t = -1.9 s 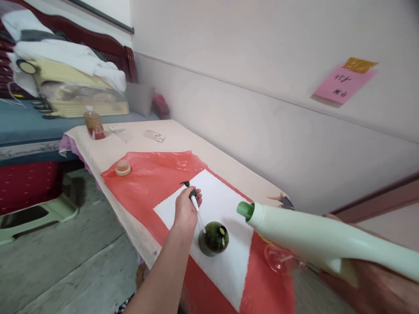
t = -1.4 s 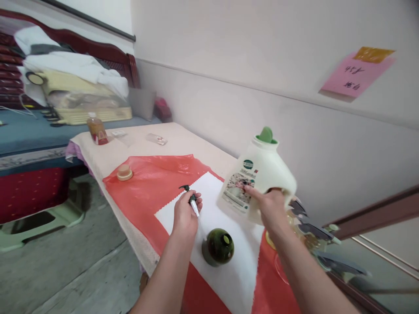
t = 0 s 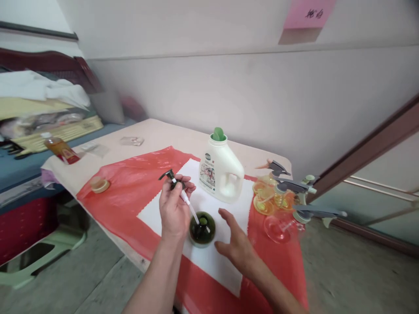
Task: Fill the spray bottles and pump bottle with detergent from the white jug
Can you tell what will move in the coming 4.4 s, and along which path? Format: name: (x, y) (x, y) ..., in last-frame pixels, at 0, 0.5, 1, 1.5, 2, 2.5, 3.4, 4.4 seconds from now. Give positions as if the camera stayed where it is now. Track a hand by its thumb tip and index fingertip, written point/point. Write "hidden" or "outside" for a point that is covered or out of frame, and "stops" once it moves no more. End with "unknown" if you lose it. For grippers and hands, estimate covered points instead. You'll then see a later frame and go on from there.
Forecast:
green pump bottle: (202, 229) (201, 229) (209, 229) (216, 225) (217, 225) (226, 232) (220, 218) (217, 222)
black pump head with tube: (176, 183) (175, 184) (190, 189) (202, 194) (203, 193) (207, 193) (192, 192) (198, 191)
left hand: (180, 182)/(180, 178) (179, 183)/(179, 179) (192, 184)/(195, 186) (206, 189)/(209, 192) (207, 189)/(209, 191) (209, 190)/(214, 194) (201, 190)/(199, 192) (197, 188)/(204, 190)
right hand: (220, 241)/(220, 211) (201, 248)/(208, 214) (209, 238)/(218, 210) (214, 231)/(225, 209) (218, 229)/(225, 210) (236, 216)/(223, 219) (236, 215)/(216, 217) (231, 217)/(220, 210)

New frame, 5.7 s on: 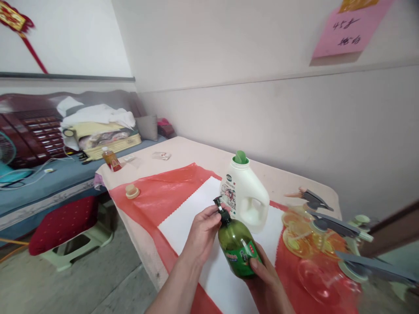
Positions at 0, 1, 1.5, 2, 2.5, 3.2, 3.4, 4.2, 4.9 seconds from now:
black pump head with tube: (221, 208) (215, 210) (217, 208) (216, 208) (210, 210) (216, 211) (217, 212) (220, 213) (218, 209)
left hand: (224, 215)/(226, 207) (226, 217)/(223, 209) (225, 213)/(222, 212) (227, 215)/(222, 209) (219, 210)/(215, 210) (222, 212)/(220, 207) (223, 213)/(220, 202) (228, 217)/(230, 217) (226, 215)/(228, 213)
right hand: (250, 252)/(244, 235) (244, 259)/(246, 237) (247, 259)/(244, 236) (242, 261)/(247, 237) (234, 262)/(251, 238) (249, 256)/(242, 238) (249, 254)/(241, 238) (256, 248)/(238, 247) (255, 250)/(233, 251)

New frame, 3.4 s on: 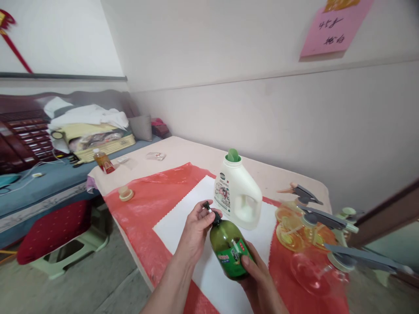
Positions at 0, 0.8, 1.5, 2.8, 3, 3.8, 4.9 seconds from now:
green pump bottle: (230, 249) (234, 252) (232, 248) (214, 235) (210, 222) (271, 245) (271, 246)
black pump head with tube: (210, 211) (213, 212) (210, 209) (202, 206) (199, 206) (258, 237) (288, 233)
left hand: (215, 212)/(213, 201) (221, 216)/(223, 215) (219, 214)/(221, 212) (211, 208)/(208, 207) (210, 206)/(205, 204) (270, 239)/(269, 232) (245, 235)/(249, 230)
right hand: (242, 251)/(235, 236) (248, 245)/(232, 245) (248, 247)/(227, 250) (238, 246)/(227, 253) (236, 249)/(232, 254) (246, 252)/(243, 246) (239, 258)/(240, 254)

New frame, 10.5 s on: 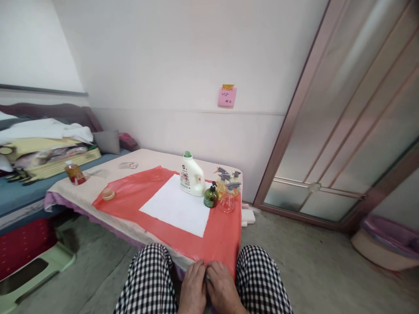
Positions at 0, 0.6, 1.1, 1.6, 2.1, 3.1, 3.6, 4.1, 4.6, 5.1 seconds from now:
left hand: (199, 280)/(207, 266) (199, 286)/(208, 268) (199, 289)/(207, 270) (201, 287)/(208, 270) (201, 283)/(209, 269) (202, 280)/(208, 268) (201, 278)/(207, 270) (207, 276)/(209, 271) unknown
right hand: (210, 278)/(203, 275) (212, 284)/(203, 272) (212, 289)/(203, 274) (211, 284)/(204, 276) (209, 283)/(203, 274) (212, 276)/(206, 267) (209, 301)/(207, 266) (207, 290)/(204, 274) (214, 266)/(218, 280) (227, 240)/(236, 209)

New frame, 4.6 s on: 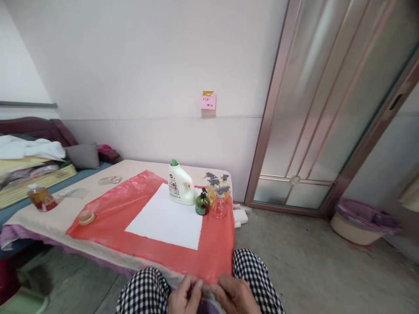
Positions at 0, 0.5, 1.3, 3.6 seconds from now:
right hand: (211, 284)/(217, 299) (222, 253)/(228, 217) (211, 257)/(205, 247) unknown

